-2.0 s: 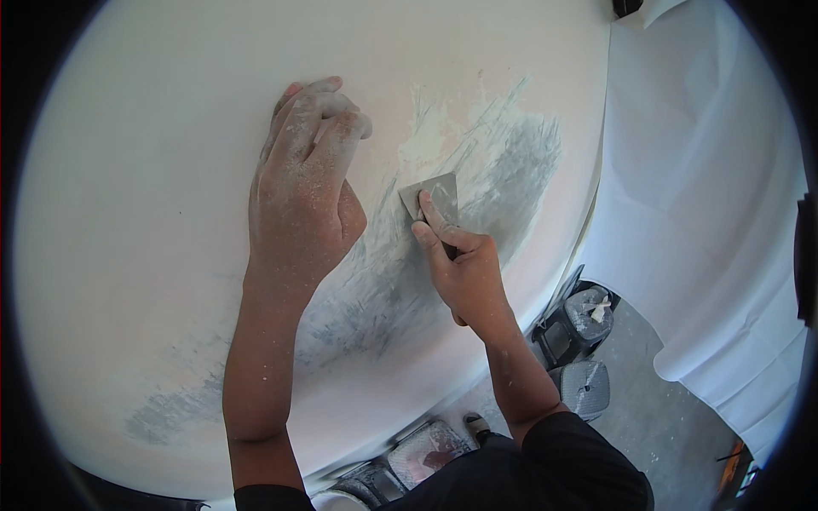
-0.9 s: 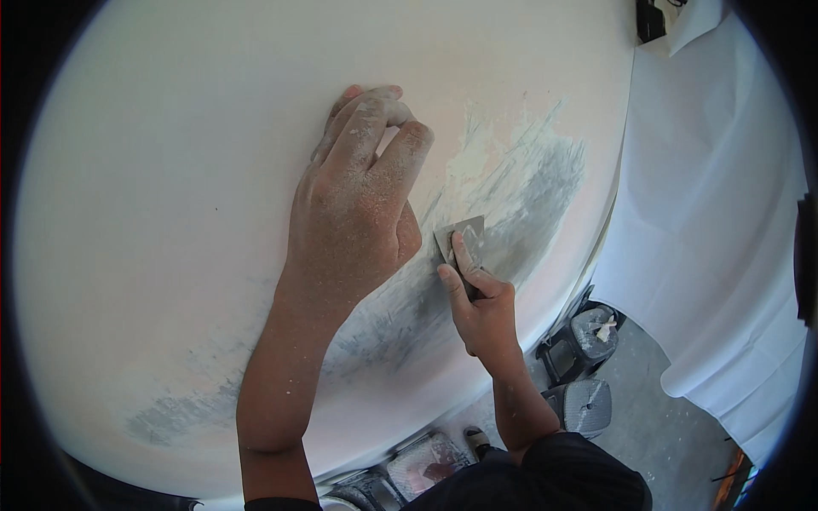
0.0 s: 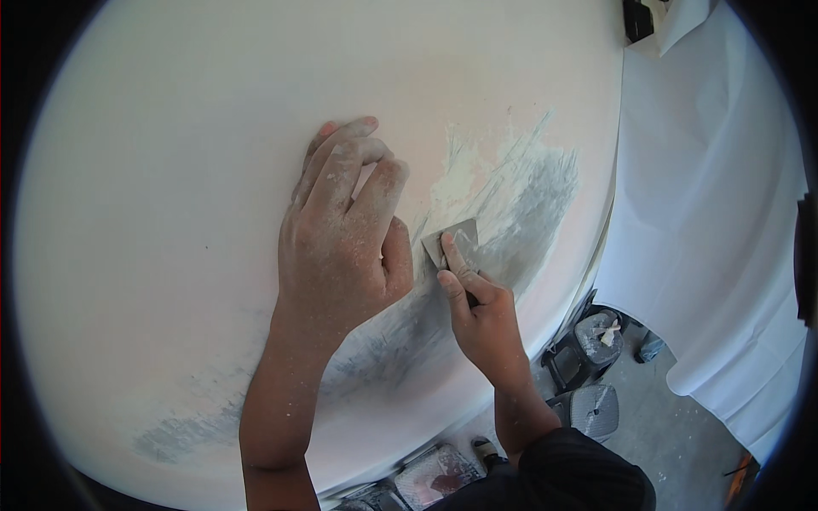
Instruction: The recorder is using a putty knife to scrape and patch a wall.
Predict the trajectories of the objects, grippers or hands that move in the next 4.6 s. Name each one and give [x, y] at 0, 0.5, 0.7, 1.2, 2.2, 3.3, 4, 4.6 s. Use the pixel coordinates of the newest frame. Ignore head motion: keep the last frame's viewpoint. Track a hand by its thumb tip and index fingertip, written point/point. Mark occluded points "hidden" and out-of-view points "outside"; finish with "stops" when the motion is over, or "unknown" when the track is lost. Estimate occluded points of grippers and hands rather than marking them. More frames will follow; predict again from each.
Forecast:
metal putty knife with wooden handle: [461, 268] [473, 269] [463, 279] [474, 253] [469, 249] [475, 214] [459, 230] [450, 219]
left hand: [370, 214]/[395, 175] [372, 212]/[398, 173] [369, 208]/[396, 170] [377, 206]/[404, 168] [373, 198]/[397, 166] [369, 194]/[398, 163] [357, 185]/[397, 158] [323, 198]/[368, 168]
right hand: [437, 277]/[444, 238] [463, 267]/[478, 256] [451, 256]/[453, 264] [454, 224]/[462, 250] [449, 216]/[462, 255] [461, 167]/[468, 211] [444, 190]/[456, 226] [425, 183]/[444, 219]

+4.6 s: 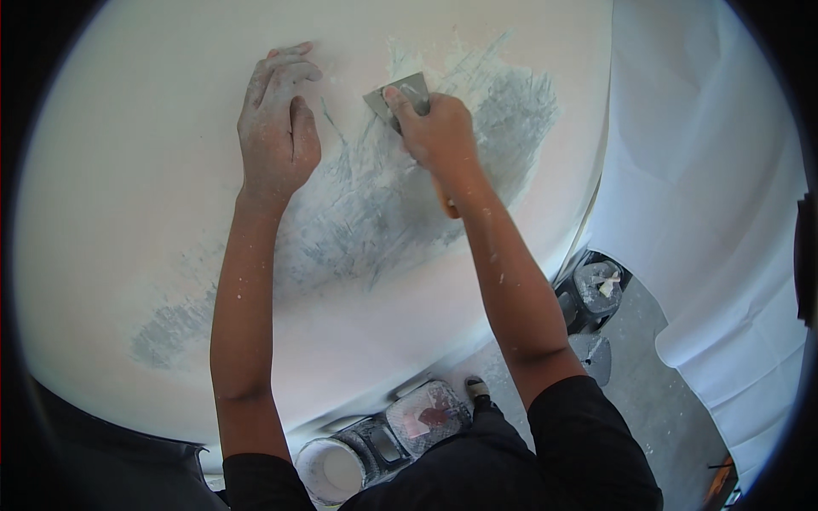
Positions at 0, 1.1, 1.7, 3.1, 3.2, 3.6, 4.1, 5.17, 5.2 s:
metal putty knife with wooden handle: [412, 128] [414, 144] [412, 124] [493, 262] [493, 252] [479, 198] [466, 186] [469, 176] [466, 171]
left hand: [289, 103]/[318, 77] [293, 107]/[316, 90] [291, 106]/[316, 90] [442, 190]/[439, 131] [451, 293]/[461, 249] [424, 226]/[428, 189] [434, 226]/[431, 186] [419, 246]/[425, 212] [417, 246]/[422, 213]
right hand: [386, 97]/[409, 130] [390, 110]/[409, 138] [396, 90]/[411, 124] [481, 236]/[484, 256] [482, 225]/[487, 243] [464, 190]/[471, 194] [447, 173]/[455, 178] [451, 157]/[456, 165] [450, 153]/[455, 161]

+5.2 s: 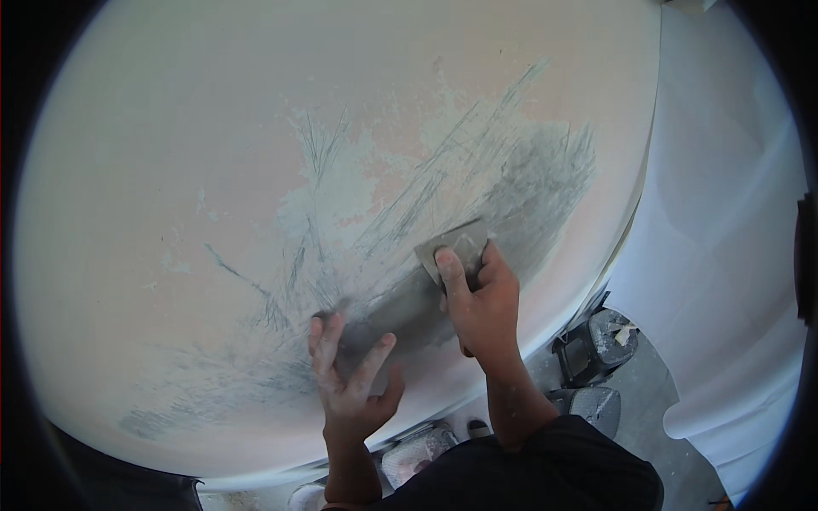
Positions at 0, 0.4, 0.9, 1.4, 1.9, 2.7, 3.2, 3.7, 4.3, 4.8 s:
metal putty knife with wooden handle: [461, 275] [458, 280] [450, 283] [445, 278] [456, 295] [457, 294] [438, 293] [440, 311] [402, 287] [422, 301]
left hand: [395, 367]/[396, 343] [348, 352]/[346, 334] [341, 378]/[325, 355] [340, 374]/[319, 335] [351, 370]/[322, 338] [341, 374]/[315, 337] [341, 372]/[318, 337] [340, 371]/[316, 340] [341, 369]/[315, 336] [333, 373]/[314, 338]
right hand: [438, 253]/[448, 255] [435, 259]/[445, 262] [430, 259]/[439, 266] [417, 253]/[432, 263] [430, 277]/[443, 274] [433, 270]/[450, 280] [409, 272]/[429, 273] [410, 292]/[432, 291] [374, 270]/[389, 269] [396, 275]/[412, 295]

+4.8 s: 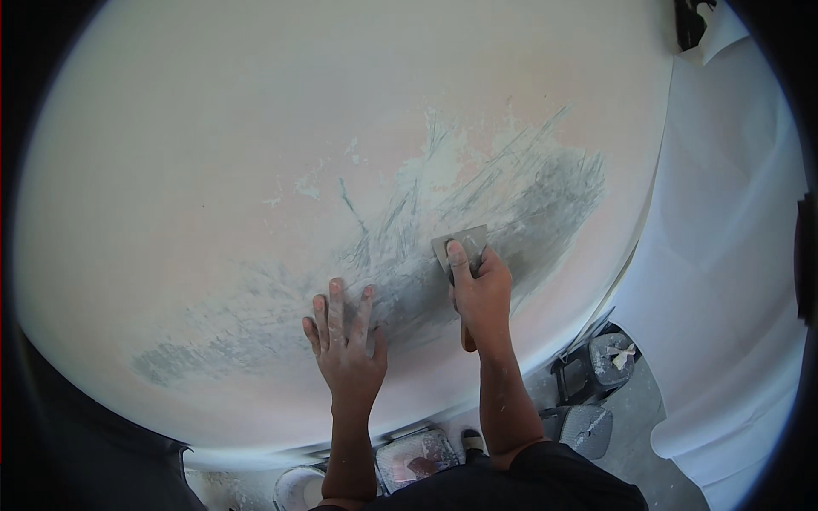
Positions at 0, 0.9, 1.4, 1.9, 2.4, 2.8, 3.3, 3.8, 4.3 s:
metal putty knife with wooden handle: [464, 272] [470, 269] [471, 265] [464, 253] [457, 213] [483, 328] [467, 351] [454, 357] [452, 368]
left hand: [374, 331]/[369, 293] [377, 331]/[368, 291] [379, 337]/[370, 291] [375, 346]/[366, 303] [386, 345]/[375, 304] [435, 350]/[414, 314] [429, 329]/[427, 321] [413, 342]/[410, 327] [391, 337]/[372, 327]
right hand: [448, 247]/[455, 268] [454, 243]/[463, 263] [456, 239]/[466, 255] [446, 226]/[460, 243] [438, 189]/[453, 208] [473, 308]/[476, 320] [463, 365]/[462, 365] [454, 366]/[456, 380] [451, 382]/[452, 396]

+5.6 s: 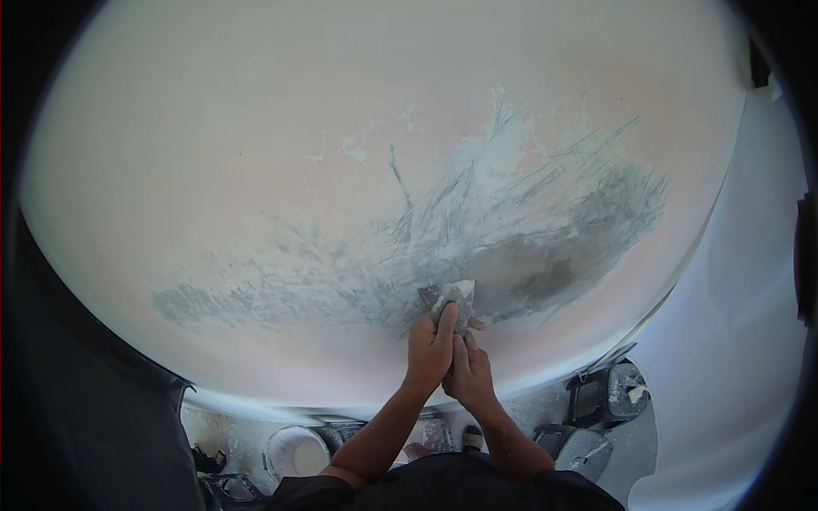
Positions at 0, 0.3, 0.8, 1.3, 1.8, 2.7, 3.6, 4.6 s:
metal putty knife with wooden handle: [451, 319] [455, 311] [444, 318] [433, 310] [429, 326] [418, 327] [418, 314] [414, 323]
left hand: [449, 305]/[469, 315] [451, 295]/[471, 305] [442, 303]/[462, 316] [432, 294]/[451, 313] [427, 306]/[445, 319] [417, 307]/[434, 326] [414, 295]/[433, 315] [414, 303]/[432, 323]
right hand: [457, 336]/[442, 359] [460, 324]/[445, 345] [450, 333]/[436, 355] [438, 329]/[428, 342] [430, 339]/[422, 351] [421, 339]/[416, 344] [418, 333]/[413, 335] [420, 340]/[414, 352]

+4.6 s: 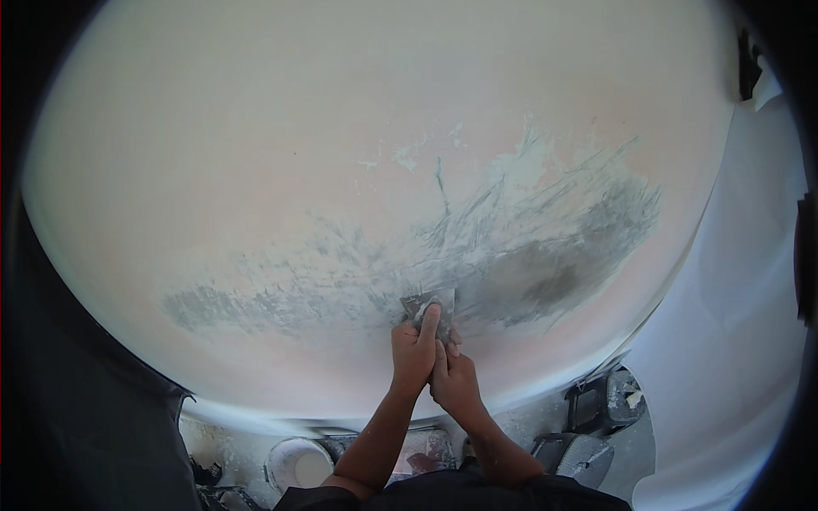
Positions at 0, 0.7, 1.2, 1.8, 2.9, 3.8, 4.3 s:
metal putty knife with wooden handle: [433, 327] [428, 326] [420, 322] [414, 332] [415, 349] stops
left hand: [434, 307]/[451, 327] [426, 302]/[443, 322] [420, 300]/[435, 319] [412, 310]/[428, 328] [415, 327]/[429, 347] stops
right hand: [438, 343]/[431, 356] [428, 339]/[426, 347] [420, 343]/[416, 345] [417, 346]/[413, 353] [417, 361]/[414, 371] stops

